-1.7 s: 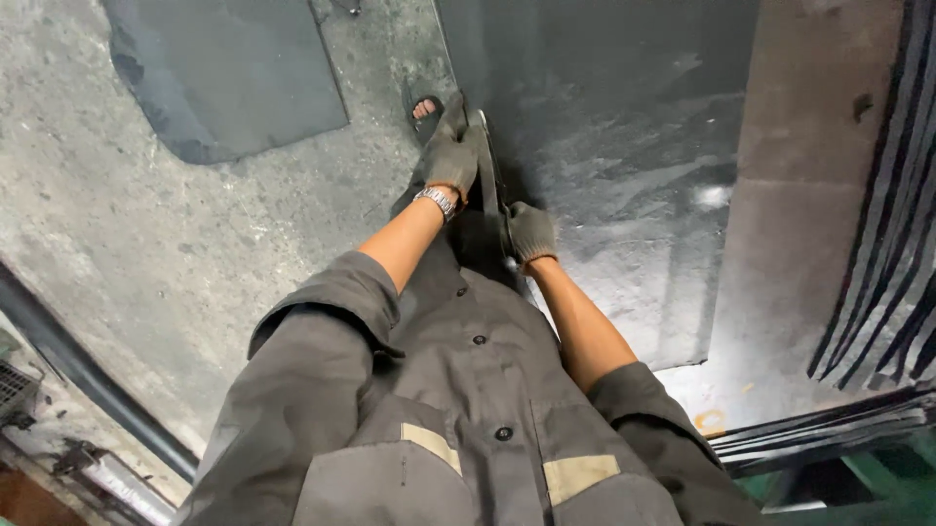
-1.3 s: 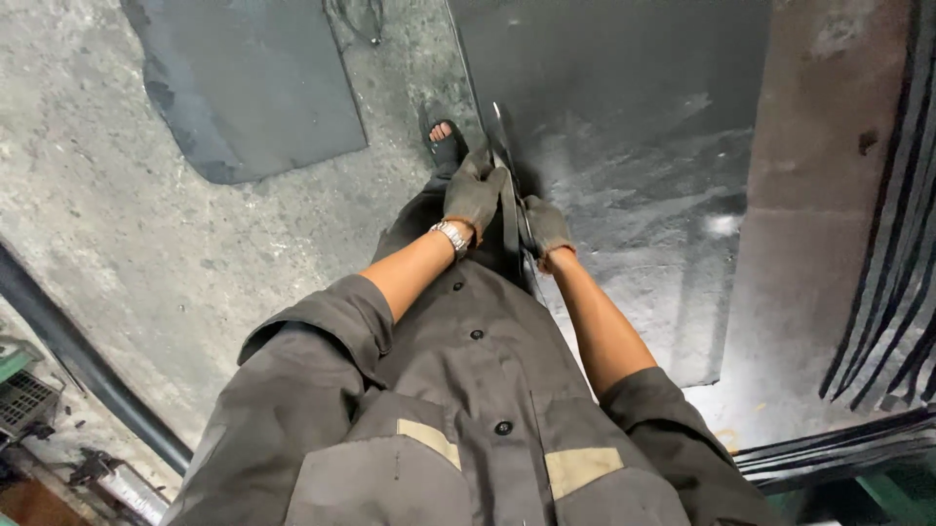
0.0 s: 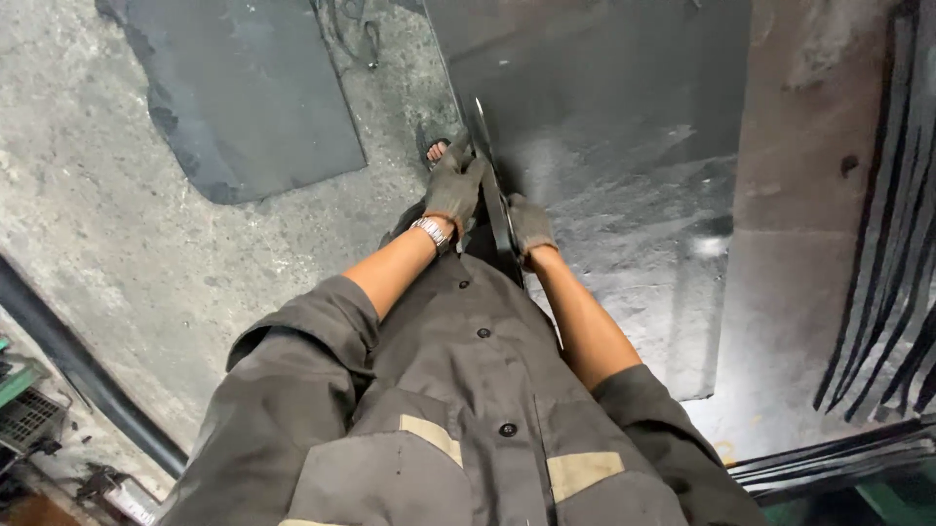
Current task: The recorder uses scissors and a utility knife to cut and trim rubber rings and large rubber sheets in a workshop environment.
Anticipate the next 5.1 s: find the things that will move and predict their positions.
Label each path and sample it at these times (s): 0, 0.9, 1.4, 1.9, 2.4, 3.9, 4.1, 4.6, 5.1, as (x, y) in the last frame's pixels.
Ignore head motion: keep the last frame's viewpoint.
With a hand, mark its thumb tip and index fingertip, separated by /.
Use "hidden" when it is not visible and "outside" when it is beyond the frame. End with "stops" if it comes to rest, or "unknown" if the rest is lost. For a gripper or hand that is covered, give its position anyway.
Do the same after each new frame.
large metal scissors: (494, 168) (488, 165) (485, 123) (481, 128) (555, 151) hidden outside outside outside
long black rubber strip: (499, 219) (489, 210) (496, 202) (491, 210) (498, 215) (853, 141) (863, 29) outside outside
left hand: (481, 159)/(471, 133) (464, 101)/(448, 75) (469, 114)/(464, 94) (464, 111)/(463, 102) (499, 105)/(504, 115) (494, 236)/(511, 214) (423, 163)/(431, 143) (376, 13)/(372, 47) outside
right hand: (502, 208)/(510, 210) (491, 194)/(505, 202) (494, 161)/(502, 165) (496, 162)/(502, 166) (524, 199)/(520, 191) outside outside outside outside

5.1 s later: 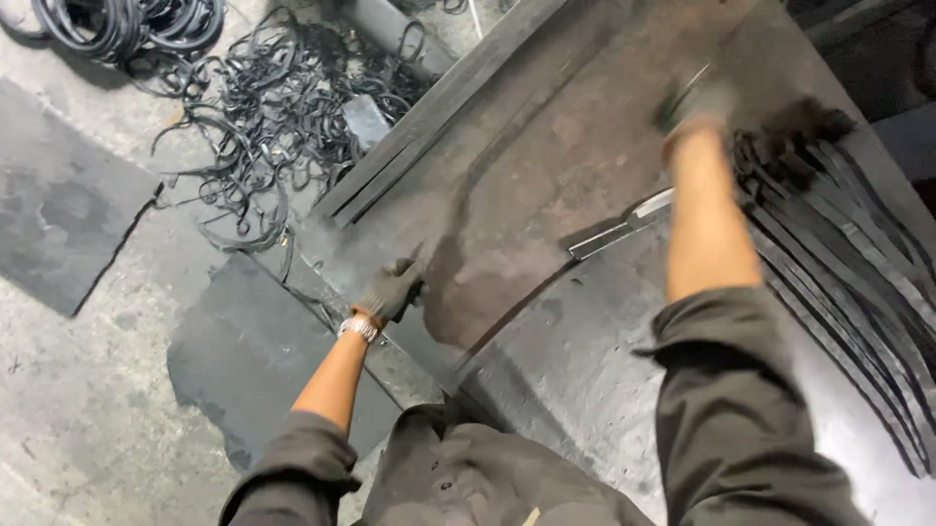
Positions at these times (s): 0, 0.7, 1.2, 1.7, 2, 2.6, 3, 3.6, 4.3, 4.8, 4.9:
large metal scissors: (679, 99) (550, 442) outside outside outside outside outside outside outside outside outside
large rectangular dark rubber sheet: (614, 402) (614, 402) (614, 402) (657, 478) (659, 493) outside outside (656, 464) (644, 432) (660, 435) (661, 430)
left hand: (423, 269)/(427, 275) (409, 246)/(386, 240) (476, 375)/(457, 369) (588, 402)/(571, 395) (586, 453)/(570, 435) outside outside outside outside outside outside
right hand: (572, 228)/(571, 244) (538, 470)/(543, 470) outside outside outside outside outside outside outside outside outside

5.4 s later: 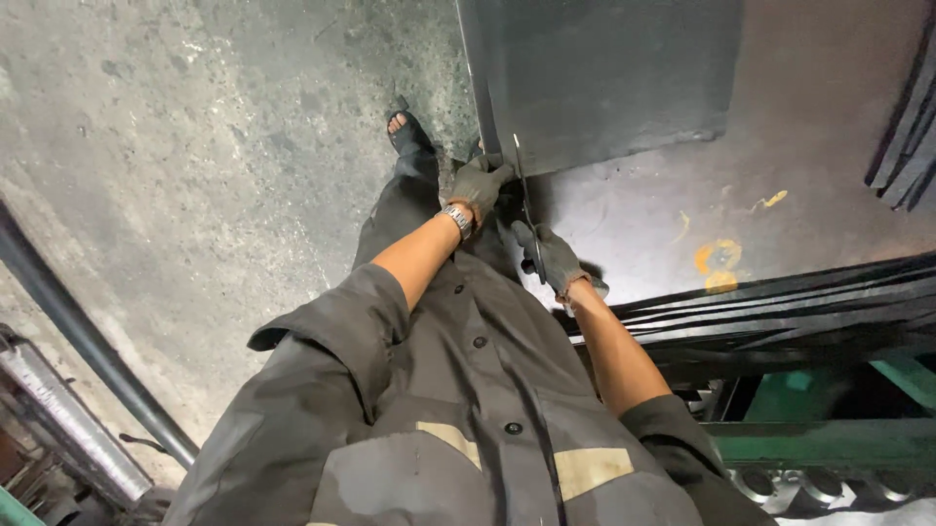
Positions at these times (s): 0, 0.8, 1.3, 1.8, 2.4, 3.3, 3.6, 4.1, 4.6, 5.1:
large metal scissors: (526, 209) (523, 201) (523, 202) (521, 165) (519, 167) (509, 135) (508, 139) (511, 136) (505, 81) (500, 90)
long black rubber strip: hidden hidden hidden hidden (511, 150) (501, 142) (495, 133) (498, 125) (496, 92) (496, 86)
left hand: (509, 165)/(505, 160) (507, 152)/(490, 111) (506, 145)/(487, 115) (509, 153)/(495, 120) (503, 92)/(483, 77) (500, 103)/(485, 73) (485, 59)/(464, 24) (482, 45)/(465, 10) (488, 43)/(477, 6) outside
right hand: (516, 225)/(525, 244) (512, 225)/(526, 239) (511, 229)/(524, 236) (509, 189)/(515, 210) (508, 190)/(522, 213) (500, 166)/(511, 170) (503, 170)/(509, 172) (506, 163)/(516, 170) (491, 129)/(501, 122) (512, 120)/(509, 134)

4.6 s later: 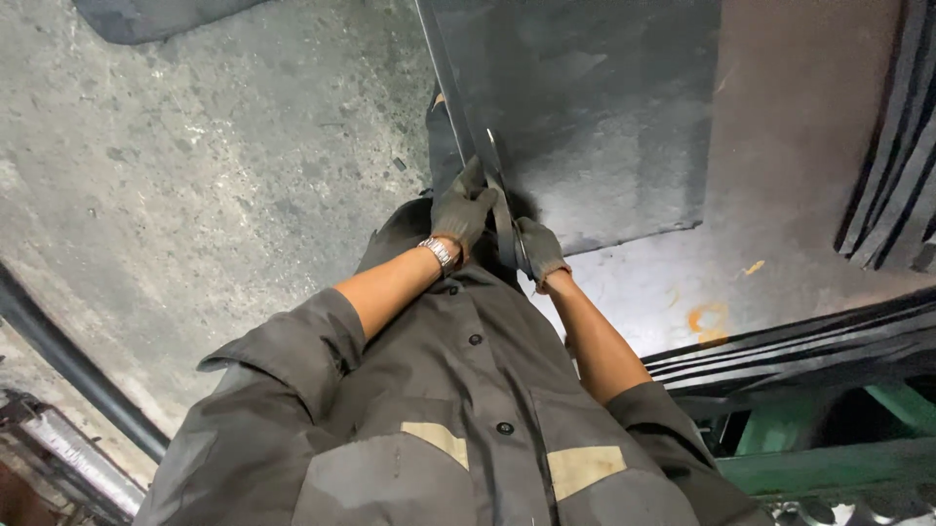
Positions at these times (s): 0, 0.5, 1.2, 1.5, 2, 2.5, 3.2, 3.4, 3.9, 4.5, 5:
large metal scissors: (506, 197) (502, 201) (494, 165) (493, 163) (491, 163) (481, 117) (480, 126) (480, 123) (475, 84) (469, 95) (457, 37)
long black rubber strip: (503, 226) (502, 219) (497, 204) (490, 181) (480, 171) (482, 160) (466, 153) (472, 158) (465, 111) (459, 82) (447, 38)
left hand: (493, 190)/(479, 155) (483, 152)/(463, 122) (482, 155)/(463, 126) (473, 107)/(451, 76) (465, 97)/(443, 61) (466, 95)/(454, 62) (449, 47)/(427, 19) (447, 53)/(427, 21) (448, 34)/(432, 1) outside outside
right hand: (498, 241)/(505, 230) (515, 228)/(513, 237) (481, 206)/(496, 198) (492, 201)/(504, 202) (497, 193)/(505, 200) (479, 162)/(491, 166) (485, 157)/(495, 167) (483, 163)/(496, 164) (475, 118)/(483, 127) (470, 122)/(485, 135) (450, 77)/(471, 85)

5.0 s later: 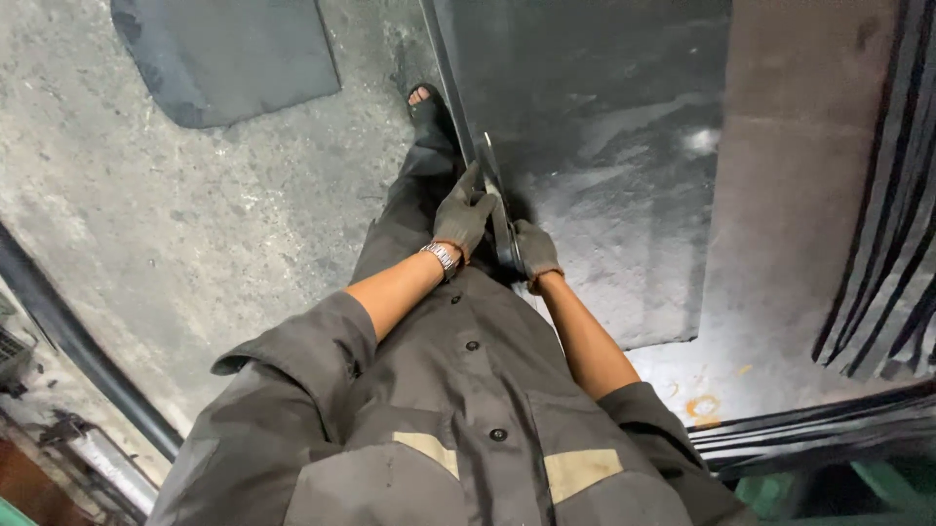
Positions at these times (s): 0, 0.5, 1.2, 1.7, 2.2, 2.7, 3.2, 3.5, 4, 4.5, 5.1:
large metal scissors: (503, 202) (504, 198) (494, 159) (491, 162) (490, 153) (487, 130) (485, 130) (481, 132) (471, 78) (472, 91) (465, 41)
long black rubber strip: (502, 234) (497, 221) (491, 201) (485, 186) (480, 175) (476, 146) (477, 148) (475, 134) (466, 100) (459, 87) (459, 62)
left hand: (495, 191)/(476, 154) (476, 141)/(459, 110) (475, 144)/(461, 112) (463, 103)/(445, 70) (460, 107)/(447, 72) (456, 65)/(441, 34) (450, 49)/(438, 26) (447, 41)/(432, 16) (445, 36)/outside outside outside
right hand: (498, 235)/(512, 235) (503, 225)/(511, 232) (493, 194)/(500, 197) (489, 191)/(502, 199) (493, 182)/(501, 187) (488, 155)/(496, 166) (484, 153)/(497, 164) (486, 159)/(497, 168) (460, 112)/(481, 124) (469, 116)/(484, 131) (461, 88)/(476, 94)

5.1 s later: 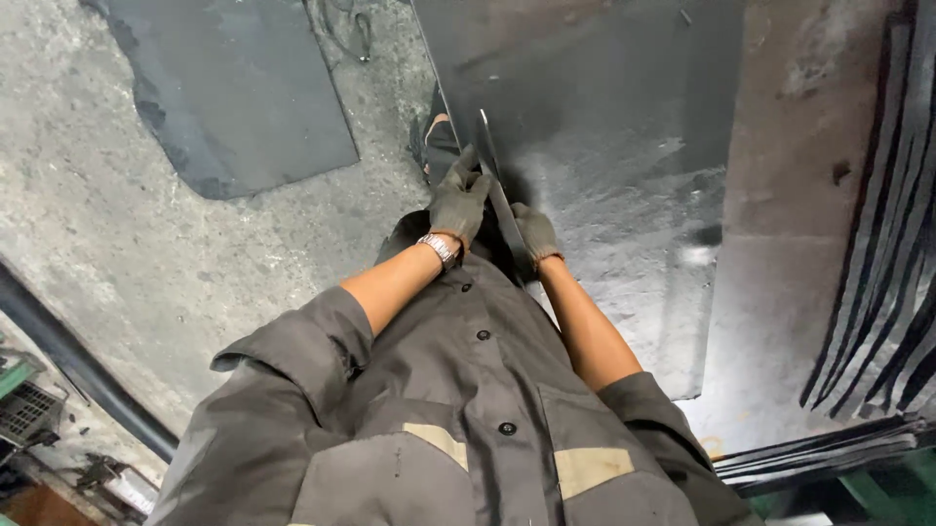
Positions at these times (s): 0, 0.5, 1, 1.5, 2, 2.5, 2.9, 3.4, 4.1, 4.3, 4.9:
large metal scissors: (500, 178) (499, 180) (499, 187) (490, 135) (485, 138) (483, 125) (544, 89) (573, 76) stops
long black rubber strip: (512, 237) (502, 223) (498, 221) (495, 205) (482, 189) (454, 174) (477, 171) (530, 60) outside outside outside
left hand: (484, 176)/(471, 142) (472, 123)/(453, 91) (468, 120)/(450, 91) (473, 123)/(458, 92) (462, 87)/(450, 65) (452, 84)/(450, 69) (454, 68)/(449, 40) outside outside outside outside
right hand: (499, 222)/(511, 220) (495, 208)/(507, 218) (504, 212)/(510, 212) (493, 171)/(499, 178) (493, 167)/(499, 177) (472, 149)/(495, 169) (526, 137)/(559, 149) outside outside outside (573, 52)/(614, 44)

